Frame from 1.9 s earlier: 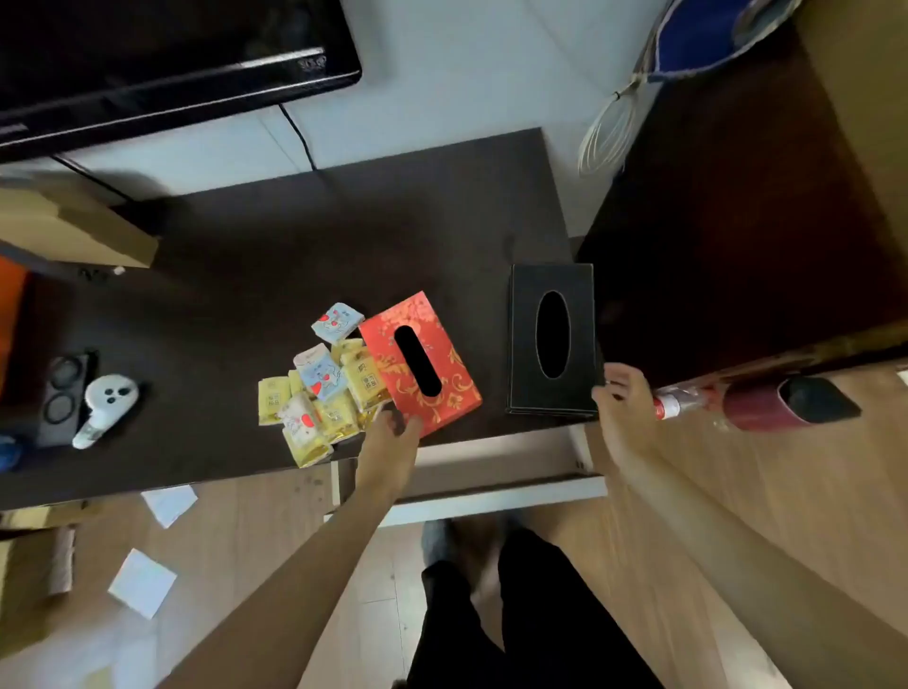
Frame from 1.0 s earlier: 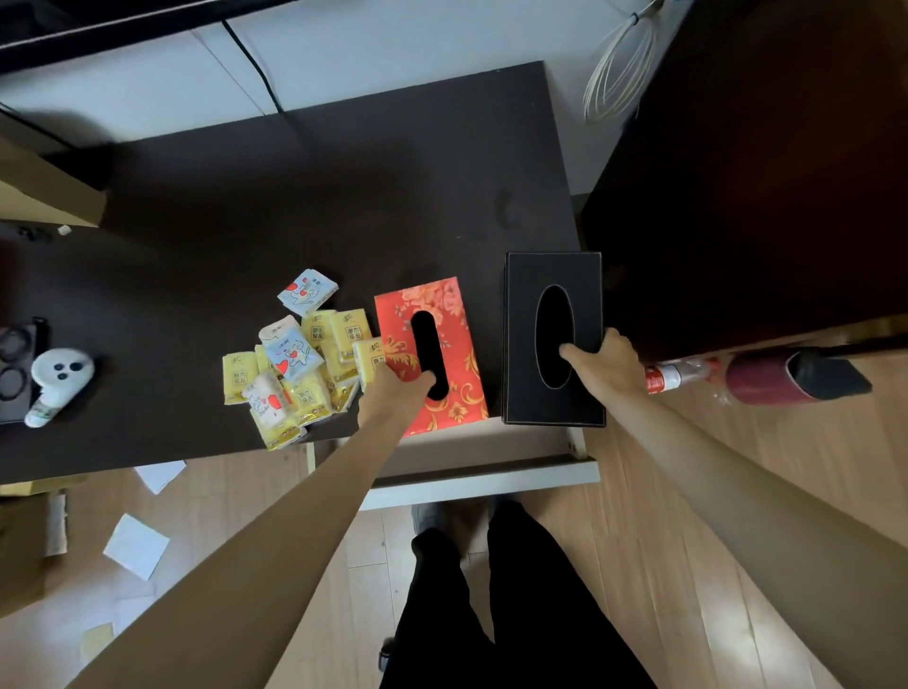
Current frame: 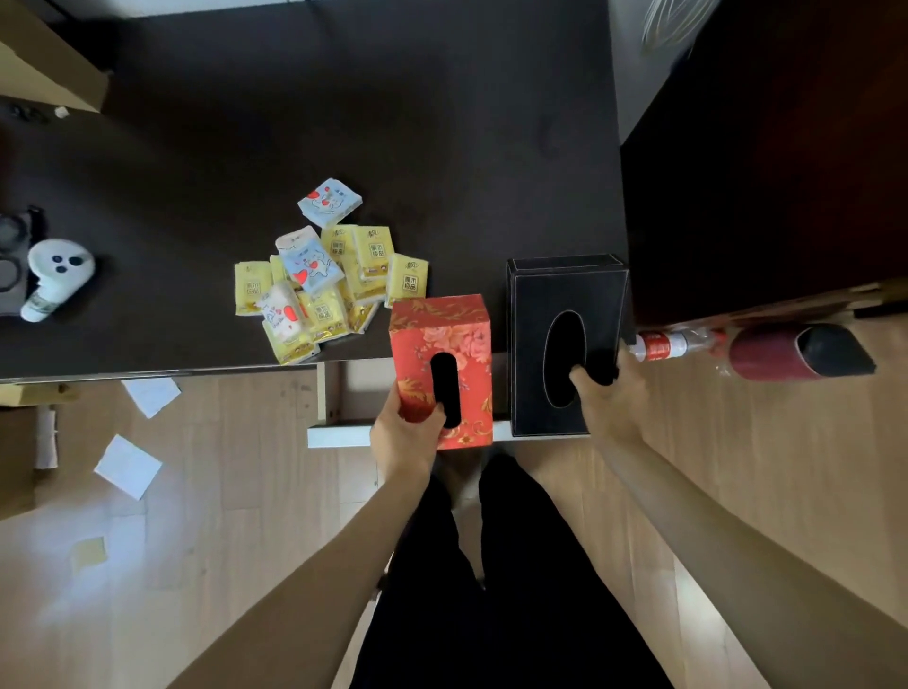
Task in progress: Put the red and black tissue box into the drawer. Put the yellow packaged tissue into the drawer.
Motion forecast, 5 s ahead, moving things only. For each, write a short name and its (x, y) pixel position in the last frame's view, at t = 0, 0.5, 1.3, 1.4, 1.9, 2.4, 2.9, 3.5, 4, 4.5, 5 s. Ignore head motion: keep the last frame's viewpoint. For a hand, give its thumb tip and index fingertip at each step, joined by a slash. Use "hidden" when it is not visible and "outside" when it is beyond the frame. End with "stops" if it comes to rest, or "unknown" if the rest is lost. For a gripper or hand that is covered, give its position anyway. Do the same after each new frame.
red floral tissue box: (443, 375) (452, 470) (437, 467) (436, 468) (435, 468) (474, 470) stops
black tissue box: (566, 348) (564, 452) (514, 449) (513, 449) (551, 449) stops
yellow tissue pack: (407, 280) (407, 280) (407, 280) (407, 280) (407, 280) (407, 280) (407, 280) (404, 282) (463, 298) (448, 397) (411, 395)
yellow tissue pack: (373, 250) (373, 250) (373, 250) (373, 250) (373, 250) (373, 250) (373, 250) (373, 250) (383, 259) (364, 398) (380, 403)
left hand: (442, 407)/(427, 394) (451, 499)/(433, 487) (429, 479)/(414, 472) (427, 466)/(407, 453) (425, 443)/(398, 397) (464, 446)/(451, 406) (451, 447)/(439, 413) (324, 330)/(330, 302) (392, 278)/(398, 214) (374, 421)/(369, 358) (377, 425)/(379, 381)
right hand: (573, 368)/(589, 356) (571, 466)/(584, 455) (522, 445)/(557, 401) (520, 429)/(545, 368) (562, 433)/(564, 372) (563, 434)/(561, 373) (540, 411)/(542, 378) (397, 312)/(410, 238) (450, 323)/(471, 264) (432, 422)/(452, 363) (414, 413)/(408, 371)

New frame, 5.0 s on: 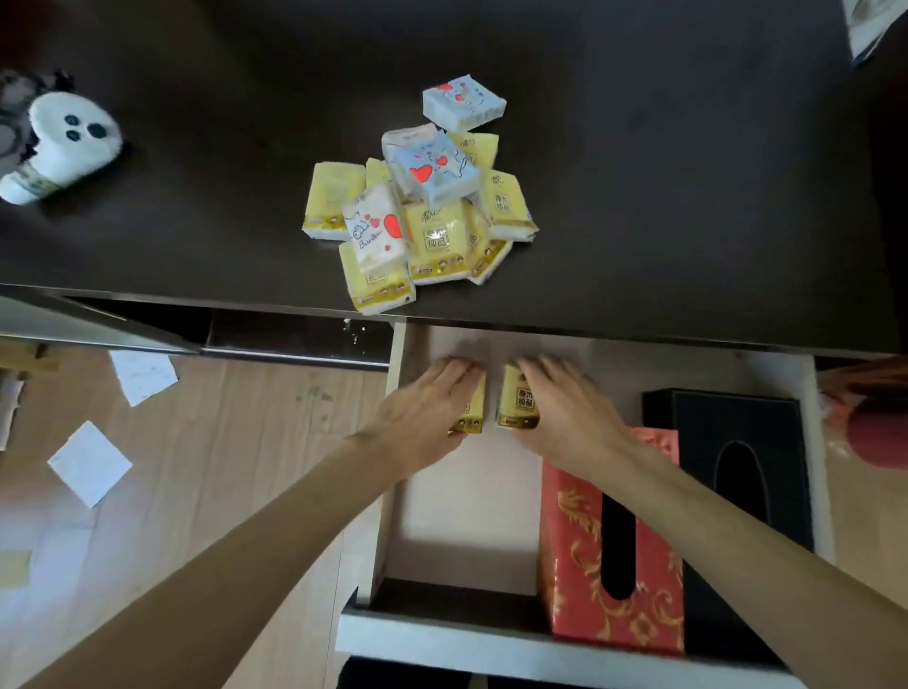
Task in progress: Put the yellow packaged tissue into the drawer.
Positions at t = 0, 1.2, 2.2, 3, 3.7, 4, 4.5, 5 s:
yellow tissue pack: (518, 396) (514, 422) stops
yellow tissue pack: (470, 402) (471, 424) stops
yellow tissue pack: (505, 203) (505, 203) (505, 203) (573, 217) (629, 265) (638, 306) (511, 502) (512, 495)
yellow tissue pack: (438, 240) (438, 240) (438, 240) (471, 249) (579, 273) (562, 336) (463, 495) (462, 495)
left hand: (460, 434)/(473, 370) (471, 447)/(465, 396) (476, 427)/(481, 384) (459, 288)/(462, 283) (581, 316)/(594, 260) (561, 381)/(574, 315) (467, 533)/(465, 488) (465, 508)/(476, 443)
right hand: (520, 423)/(515, 361) (522, 461)/(514, 376) (513, 408)/(514, 385) (607, 239)/(585, 228) (629, 299)/(625, 229) (622, 340)/(643, 273) (495, 527)/(509, 478) (498, 501)/(509, 441)

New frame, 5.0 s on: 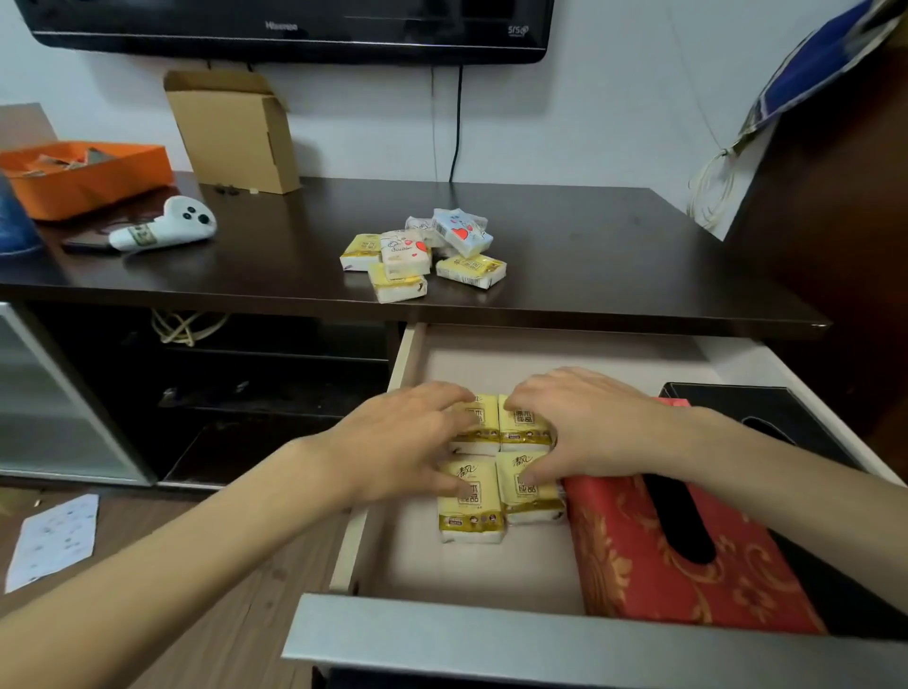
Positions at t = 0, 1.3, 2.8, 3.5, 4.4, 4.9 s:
yellow tissue pack: (399, 283) (411, 277) (481, 559) (471, 569) stops
yellow tissue pack: (471, 269) (470, 264) (555, 548) (544, 570) stops
left hand: (475, 491)/(482, 422) (418, 291)/(405, 274) (487, 600)/(513, 529) (476, 590)/(498, 534) (488, 435)/(484, 414) (462, 365)/(473, 356)
right hand: (513, 482)/(517, 424) (470, 281)/(479, 260) (548, 605)/(533, 516) (502, 565)/(527, 507) (530, 414)/(513, 409) (526, 365)/(508, 353)

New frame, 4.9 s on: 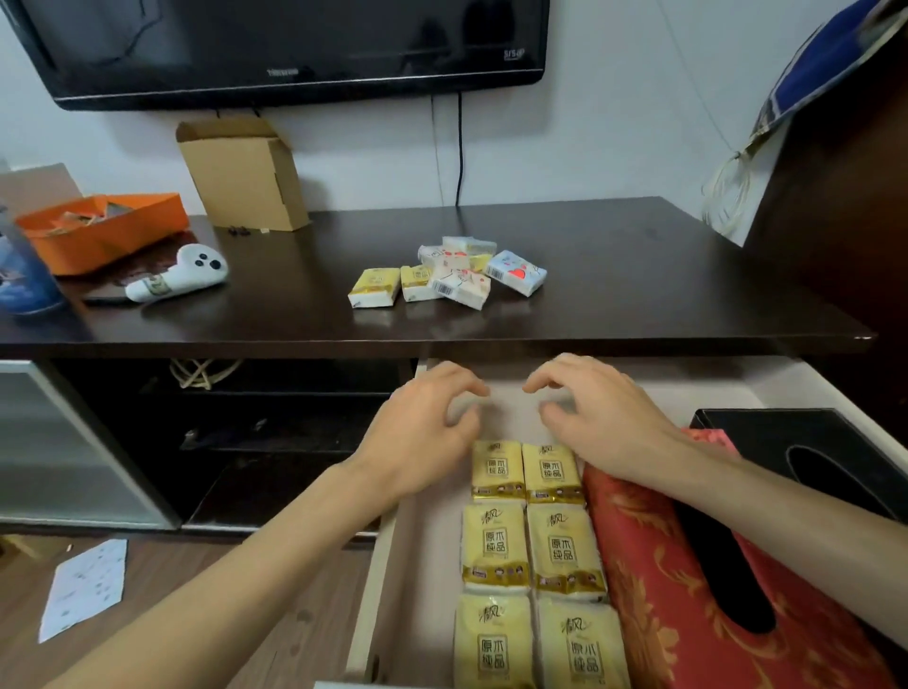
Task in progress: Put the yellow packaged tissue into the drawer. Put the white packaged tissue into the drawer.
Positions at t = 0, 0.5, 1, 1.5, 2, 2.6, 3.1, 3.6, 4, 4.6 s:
yellow tissue pack: (375, 287) (383, 288) (383, 293) (387, 301) (421, 302) (500, 457) stops
yellow tissue pack: (418, 281) (418, 281) (419, 280) (421, 251) (540, 392) (548, 455) stops
white tissue pack with hearts: (463, 287) (463, 287) (463, 287) (463, 287) (463, 287) (463, 287) (463, 287) (480, 285) (402, 299) (377, 295)
white tissue pack with hearts: (441, 259) (441, 259) (441, 259) (441, 259) (441, 259) (441, 259) (441, 259) (441, 259) (441, 259) (438, 294)
left hand: (476, 404)/(488, 393) (388, 304)/(381, 273) (404, 297)/(379, 281) (399, 314)/(373, 275) (446, 324)/(420, 278) (529, 493)/(509, 416) (528, 491)/(512, 416) (478, 310)/(486, 271) (412, 299)/(396, 294) (390, 304)/(370, 300)
right hand: (545, 400)/(525, 387) (442, 288)/(445, 280) (430, 277)/(413, 253) (409, 278)/(404, 220) (521, 424)/(515, 357) (554, 492)/(525, 429) (541, 497)/(519, 423) (545, 277)/(529, 264) (473, 254)/(464, 239) (432, 312)/(437, 302)

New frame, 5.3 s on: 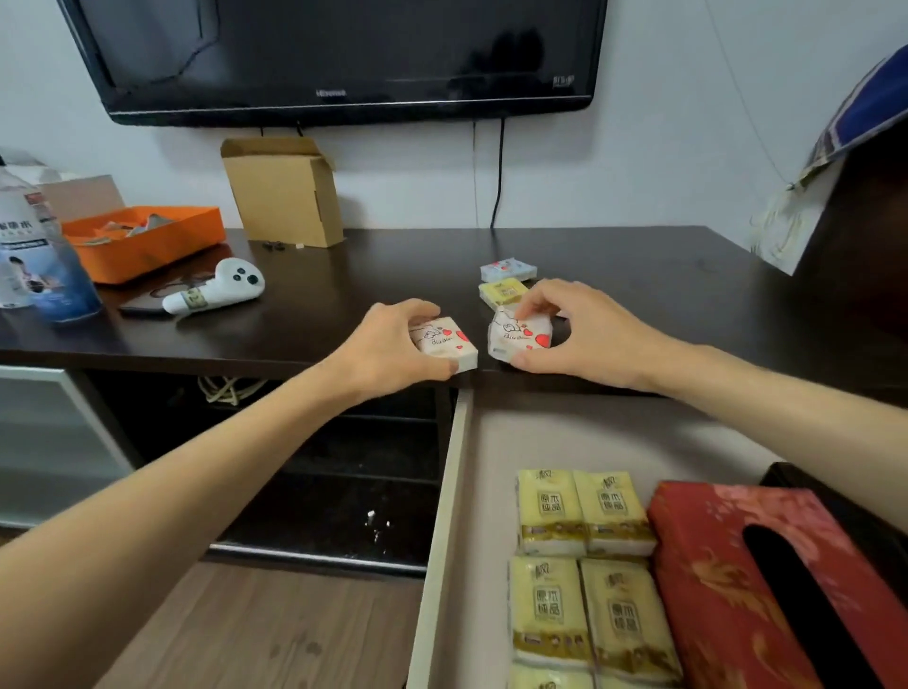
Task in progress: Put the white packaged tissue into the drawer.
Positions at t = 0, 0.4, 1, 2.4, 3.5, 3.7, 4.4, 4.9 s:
white tissue pack with hearts: (445, 344) (531, 560) (549, 601) hidden (547, 589) stops
white tissue pack with hearts: (519, 335) (658, 564) (628, 607) hidden (617, 602) stops
light blue cartoon tissue pack: (575, 302) (575, 302) (575, 302) (593, 299) (657, 331) (653, 336) (667, 579) outside
light blue cartoon tissue pack: (508, 271) (508, 271) (508, 271) (522, 270) (577, 330) (575, 330) (541, 572) outside
left hand: (455, 370)/(439, 312) (548, 635)/(548, 531) (575, 662)/(565, 581) (517, 275)/(506, 262) (604, 339)/(592, 325) (607, 340)/(595, 326) (590, 640)/(581, 544) outside/(600, 688)
right hand: (512, 359)/(515, 324) (661, 627)/(658, 545) (625, 667)/(614, 600) (574, 312)/(620, 280) (648, 344)/(663, 315) (660, 351)/(665, 322) (735, 684)/(699, 563) outside/(658, 686)

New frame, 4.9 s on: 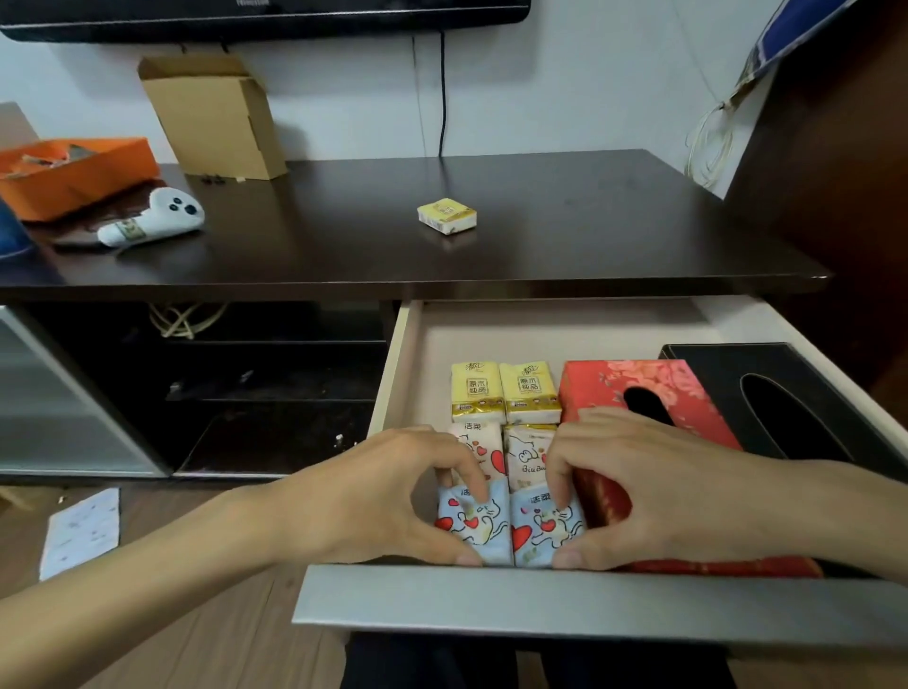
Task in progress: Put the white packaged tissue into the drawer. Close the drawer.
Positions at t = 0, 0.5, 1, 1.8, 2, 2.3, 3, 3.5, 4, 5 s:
yellow tissue pack: (447, 216) (447, 216) (447, 216) (447, 216) (451, 213) (490, 234) (507, 252) (546, 432) (537, 452) (545, 441)
left hand: (475, 557)/(494, 495) (487, 546)/(500, 511) (482, 367)/(472, 365) (438, 229)/(439, 223) (459, 221)/(434, 199) (491, 246)/(480, 226) (464, 357)/(476, 343) (468, 405)/(475, 387) (481, 435)/(479, 402) (515, 580)/(479, 514)
right hand: (561, 564)/(541, 494) (545, 527)/(557, 518) (505, 384)/(507, 383) (537, 233)/(527, 232) (528, 243)/(533, 224) (532, 246)/(525, 218) (507, 280)/(513, 255) (554, 475)/(560, 432) (540, 494)/(544, 455) (682, 579)/(704, 493)

